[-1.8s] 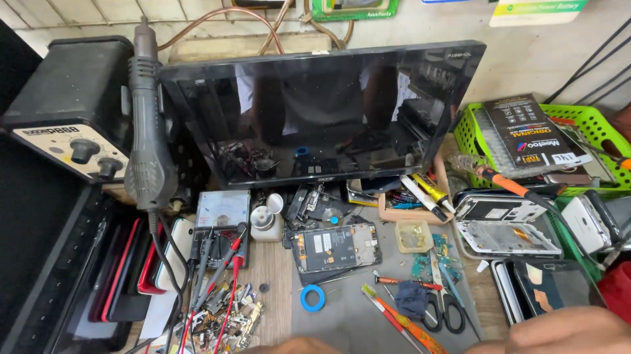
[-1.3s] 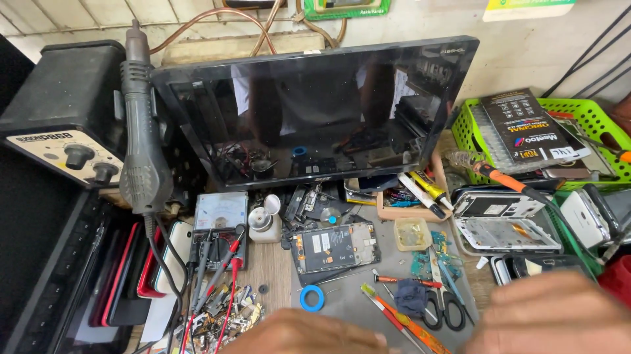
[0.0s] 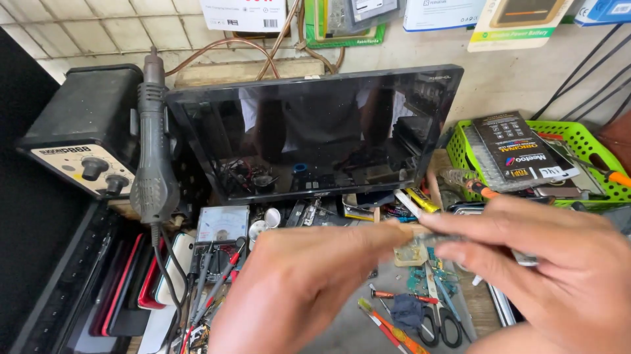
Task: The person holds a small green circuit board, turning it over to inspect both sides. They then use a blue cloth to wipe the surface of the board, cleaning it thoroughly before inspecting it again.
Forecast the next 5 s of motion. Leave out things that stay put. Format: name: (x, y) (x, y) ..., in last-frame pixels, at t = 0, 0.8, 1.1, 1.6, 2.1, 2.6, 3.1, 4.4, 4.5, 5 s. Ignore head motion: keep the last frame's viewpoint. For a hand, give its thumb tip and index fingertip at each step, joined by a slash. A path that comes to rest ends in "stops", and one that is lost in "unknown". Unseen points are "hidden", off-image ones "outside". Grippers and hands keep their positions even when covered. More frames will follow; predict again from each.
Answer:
small green circuit board: (434, 239) (404, 196) (405, 197) (407, 203) (407, 202) (407, 206) (406, 206) (402, 208) stops
left hand: (388, 279)/(410, 242) (397, 211)/(398, 141) (402, 209)/(406, 170) (404, 211)/(407, 178) (403, 209)/(404, 179) (387, 191)/(407, 183) (385, 191)/(408, 183) (388, 209)/(396, 197) (387, 209)/(396, 197) (386, 201)/(390, 196)
right hand: (451, 262)/(426, 215) (428, 201)/(422, 197) (425, 206)/(425, 171) (423, 201)/(411, 157) (424, 186)/(407, 166) (423, 192)/(406, 184) (421, 191)/(404, 185) (421, 203)/(404, 200) stops

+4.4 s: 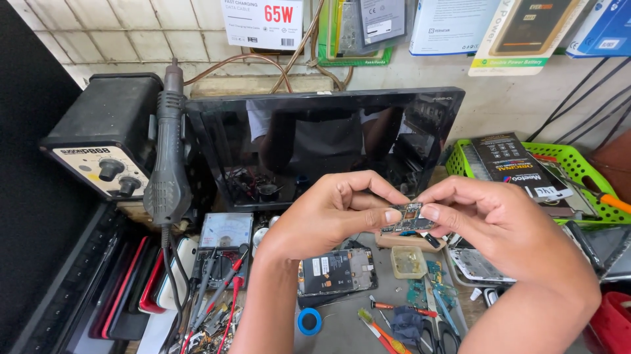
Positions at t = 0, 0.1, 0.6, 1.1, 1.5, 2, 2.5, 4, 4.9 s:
left hand: (397, 218)/(404, 206) (397, 217)/(404, 206) (395, 210)/(399, 206) (394, 206)/(408, 201) (395, 209)/(406, 203) (394, 219)/(407, 206) (390, 206)/(407, 204) (392, 199)/(408, 186) (391, 198)/(407, 181)

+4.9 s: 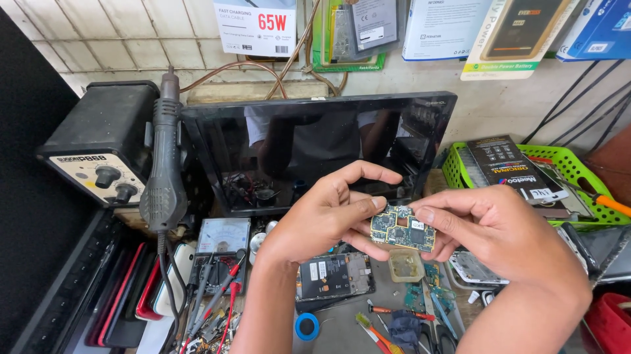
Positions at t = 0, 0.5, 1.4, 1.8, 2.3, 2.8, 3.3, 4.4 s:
small green circuit board: (403, 228) (402, 229) (403, 209) (407, 207) (407, 203) (406, 201) (404, 196) (397, 212)
left hand: (385, 202)/(400, 185) (384, 203)/(399, 185) (384, 233)/(402, 177) (385, 232)/(405, 176) (385, 221)/(405, 175) (383, 211)/(406, 175) (381, 207)/(402, 173) (403, 219)/(404, 187)
right hand: (423, 218)/(405, 213) (423, 219)/(405, 214) (422, 233)/(411, 189) (424, 229)/(412, 181) (423, 223)/(413, 185) (422, 221)/(414, 182) (426, 215)/(410, 187) (417, 230)/(403, 183)

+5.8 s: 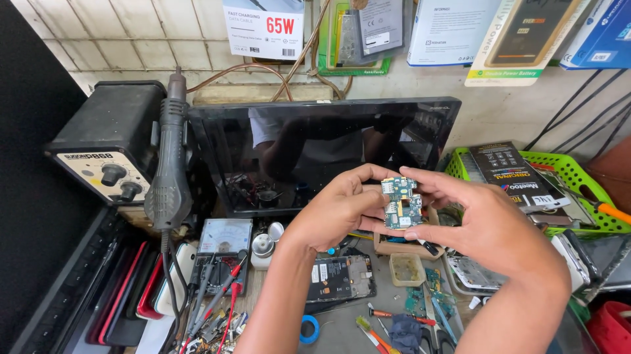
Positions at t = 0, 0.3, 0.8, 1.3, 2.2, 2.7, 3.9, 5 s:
small green circuit board: (401, 203) (401, 206) (400, 208) (398, 212) (401, 209) (401, 214) (404, 229) (404, 230)
left hand: (388, 198)/(401, 186) (388, 196)/(403, 188) (395, 198)/(401, 195) (389, 201)/(403, 199) (384, 205)/(410, 195) (387, 217)/(413, 194) (387, 232)/(396, 198) (396, 234)/(400, 199)
right hand: (412, 238)/(401, 172) (408, 242)/(399, 175) (408, 243)/(396, 176) (408, 245)/(396, 178) (411, 245)/(401, 174) (407, 249)/(396, 210) (414, 274)/(406, 200) (415, 268)/(405, 203)

